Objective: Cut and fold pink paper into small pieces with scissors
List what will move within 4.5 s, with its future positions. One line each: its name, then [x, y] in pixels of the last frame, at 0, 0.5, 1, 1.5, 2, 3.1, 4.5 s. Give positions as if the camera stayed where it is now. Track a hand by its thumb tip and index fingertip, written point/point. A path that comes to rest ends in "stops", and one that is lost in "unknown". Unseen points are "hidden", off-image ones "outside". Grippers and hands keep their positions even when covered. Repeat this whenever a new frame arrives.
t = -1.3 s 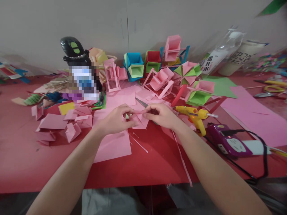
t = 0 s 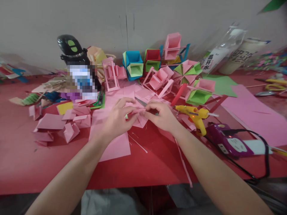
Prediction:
small folded pink paper piece: [139, 118] [140, 122] [139, 123] [139, 121] [139, 119] [137, 124] [136, 125]
left hand: [138, 113]/[140, 112] [138, 117]/[140, 119] [134, 117]/[137, 120] [136, 114]/[137, 117] [135, 112]/[136, 116] [131, 119]/[135, 121] [130, 123]/[132, 125]
right hand: [141, 112]/[145, 116] [142, 117]/[145, 119] [143, 118]/[141, 119] [141, 113]/[141, 115] [140, 112]/[142, 112] [142, 118]/[138, 119] [147, 125]/[142, 125]

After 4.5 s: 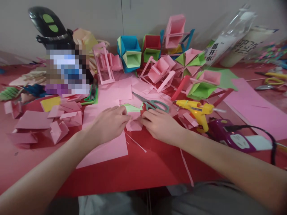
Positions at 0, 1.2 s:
left hand: [127, 120]/[129, 122] [124, 129]/[136, 126]

